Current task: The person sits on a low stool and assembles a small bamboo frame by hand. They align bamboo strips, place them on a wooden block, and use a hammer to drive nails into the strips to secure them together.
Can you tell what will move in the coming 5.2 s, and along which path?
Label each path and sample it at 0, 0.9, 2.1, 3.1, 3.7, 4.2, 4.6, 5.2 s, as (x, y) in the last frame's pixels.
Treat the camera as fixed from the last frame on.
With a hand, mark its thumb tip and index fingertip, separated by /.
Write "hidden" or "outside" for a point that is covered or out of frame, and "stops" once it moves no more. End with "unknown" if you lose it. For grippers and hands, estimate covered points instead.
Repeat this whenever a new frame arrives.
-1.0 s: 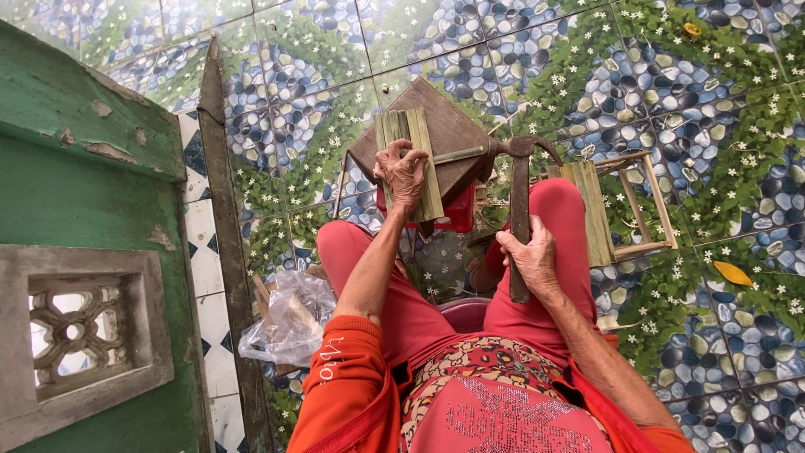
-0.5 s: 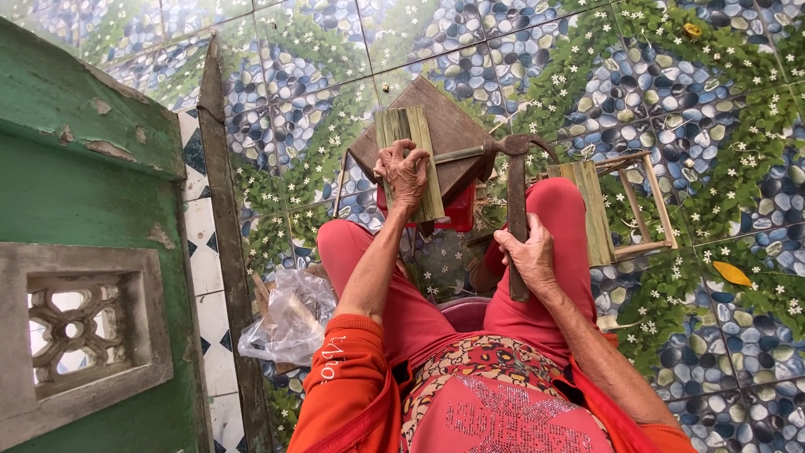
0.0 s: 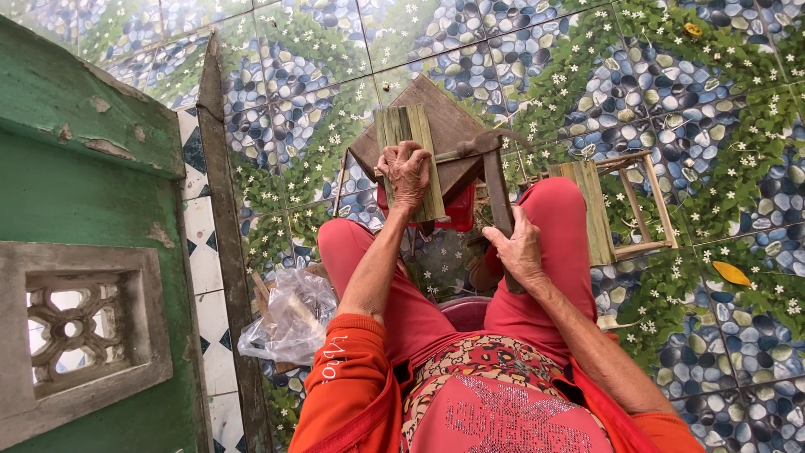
claw hammer: (498, 195) (468, 185) (484, 170) (536, 175) (560, 195) (560, 195) (558, 198) (539, 196)
left hand: (430, 160)/(429, 162) (429, 162)/(430, 161) (445, 166)/(446, 162) (456, 165)/(457, 169) (439, 227)/(438, 227) (475, 280)/(473, 279) (478, 305)/(474, 302) (339, 269)/(339, 260)
right hand: (488, 228)/(502, 216) (476, 219)/(483, 199) (490, 212)/(499, 193) (525, 219)/(542, 205) (544, 236)/(555, 230) (545, 237)/(556, 229) (542, 239)/(552, 230) (528, 233)/(537, 223)

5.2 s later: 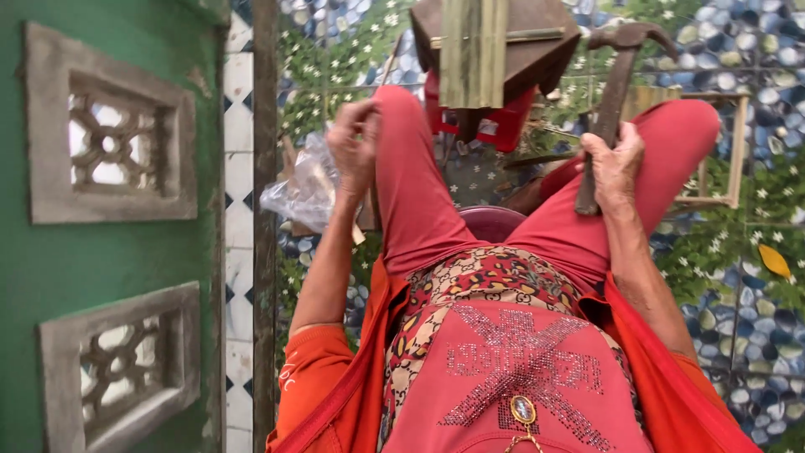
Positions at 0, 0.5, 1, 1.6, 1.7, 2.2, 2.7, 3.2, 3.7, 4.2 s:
claw hammer: (613, 94) (609, 96) (604, 99) (597, 98) (595, 98) (594, 96) (591, 97) (592, 70) (568, 86) (548, 94)
left hand: (376, 117)/(379, 106) (329, 189)/(335, 181) (335, 192)/(339, 189) (341, 192)/(340, 190) (343, 192)/(339, 188) (337, 189)/(332, 186) (326, 168)/(324, 168) (387, 129)/(389, 115) (436, 103)/(440, 97) (441, 90)/(443, 82)
right hand: (584, 136)/(598, 127) (583, 133)/(596, 129) (579, 135)/(591, 128) (573, 137)/(582, 132) (571, 136)/(580, 130) (567, 134)/(580, 130) (565, 134)/(577, 129) (560, 116)/(576, 114) (548, 126)/(560, 117) (535, 132)/(545, 121)

